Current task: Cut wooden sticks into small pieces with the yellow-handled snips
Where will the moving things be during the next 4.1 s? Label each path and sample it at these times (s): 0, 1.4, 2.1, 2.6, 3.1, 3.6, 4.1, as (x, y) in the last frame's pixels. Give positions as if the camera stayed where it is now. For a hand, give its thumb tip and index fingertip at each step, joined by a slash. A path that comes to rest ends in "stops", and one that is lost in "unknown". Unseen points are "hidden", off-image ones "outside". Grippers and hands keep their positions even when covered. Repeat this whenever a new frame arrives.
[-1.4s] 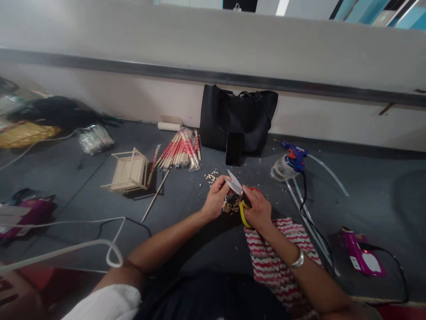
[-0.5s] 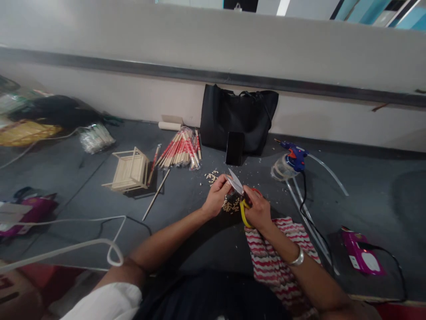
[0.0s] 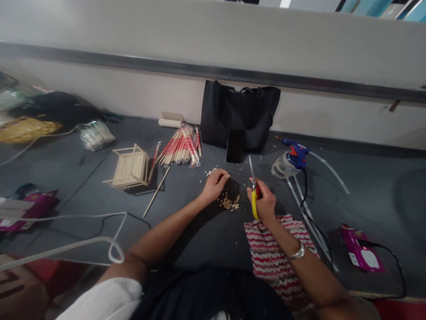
yellow-handled scissors: (254, 188) (251, 189) (250, 190) (244, 194) stops
left hand: (227, 175)/(227, 179) (225, 195)/(226, 198) (227, 202)/(228, 202) (233, 180)/(232, 180) (230, 182)/(235, 182) (231, 186)/(236, 184) (232, 184)/(231, 187)
right hand: (250, 187)/(250, 179) (248, 189)/(248, 181) (246, 190)/(246, 182) (243, 194)/(239, 181) (244, 198)/(239, 180) stops

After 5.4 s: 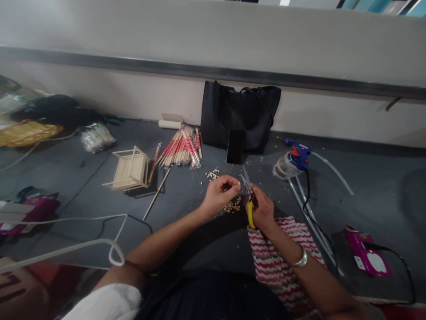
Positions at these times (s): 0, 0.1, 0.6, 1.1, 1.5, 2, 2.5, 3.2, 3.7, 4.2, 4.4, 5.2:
small wooden stick piece: (238, 186) (238, 181) (236, 182) (234, 182) (235, 178) hidden hidden hidden hidden hidden hidden hidden
left hand: (239, 187)/(237, 190) (239, 184)/(238, 186) (236, 184)/(237, 188) (235, 183)/(235, 189) (231, 179)/(233, 183) (212, 175)/(211, 178) (221, 194)/(221, 195) (231, 183)/(232, 184) (232, 185)/(235, 185) (236, 180)/(230, 182) (237, 179)/(228, 180) (237, 179)/(225, 177)

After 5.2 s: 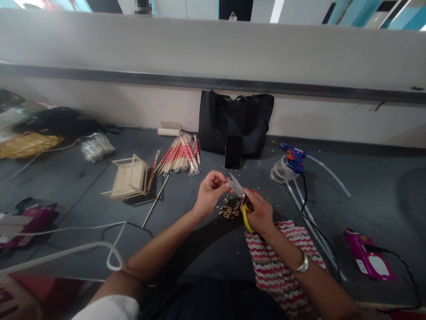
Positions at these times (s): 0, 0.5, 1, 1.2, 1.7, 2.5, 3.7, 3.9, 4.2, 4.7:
left hand: (234, 184)/(222, 182) (233, 187)/(219, 186) (233, 187)/(220, 186) (234, 186)/(222, 184) (237, 186)/(232, 188) (234, 182)/(231, 186) (234, 183)/(230, 189) stops

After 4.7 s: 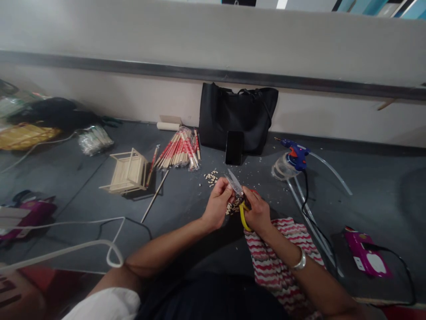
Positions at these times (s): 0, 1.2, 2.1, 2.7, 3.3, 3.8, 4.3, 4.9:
yellow-handled scissors: (242, 198) (243, 198) (250, 193) (250, 191) (249, 191) (248, 193) (249, 194) (259, 192)
left hand: (239, 184)/(231, 188) (238, 184)/(232, 187) (232, 176)/(229, 182) (217, 188)/(221, 191) (223, 199)/(222, 203) (222, 203)/(221, 204) (232, 192)/(232, 195) (237, 176)/(242, 178)
right hand: (245, 203)/(238, 187) (246, 202)/(239, 187) (247, 193)/(246, 185) (246, 193)/(246, 183) (245, 194)/(245, 184) (245, 194)/(243, 185) (245, 195)/(243, 186) (251, 190)/(252, 181)

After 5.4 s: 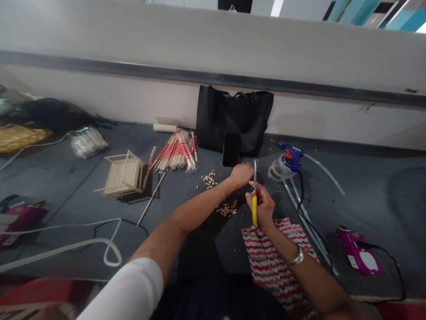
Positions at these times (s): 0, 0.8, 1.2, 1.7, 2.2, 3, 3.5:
yellow-handled scissors: (255, 193) (245, 197) (245, 197) (244, 197) stops
left hand: (249, 172)/(250, 175) (240, 181)/(236, 180) (242, 185)/(237, 184) (241, 184)/(236, 185) (239, 182)/(233, 184) (239, 177)/(235, 181) (237, 179)/(233, 182)
right hand: (248, 193)/(249, 183) (244, 198)/(242, 185) (246, 201)/(241, 185) (246, 202)/(240, 184) (245, 200)/(240, 183) (247, 196)/(242, 181) (248, 199)/(241, 181)

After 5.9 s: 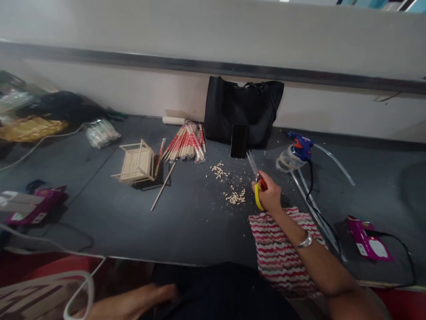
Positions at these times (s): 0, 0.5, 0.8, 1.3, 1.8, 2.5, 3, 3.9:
yellow-handled scissors: (258, 180) (256, 180) (259, 180) (259, 178) (256, 179) (255, 184) (245, 185) (245, 190)
right hand: (254, 182)/(254, 172) (253, 182)/(253, 173) (253, 182)/(254, 172) (253, 182)/(255, 172) (252, 182)/(252, 172) (250, 183)/(249, 173) (247, 191)/(241, 174) (240, 189)/(239, 177)

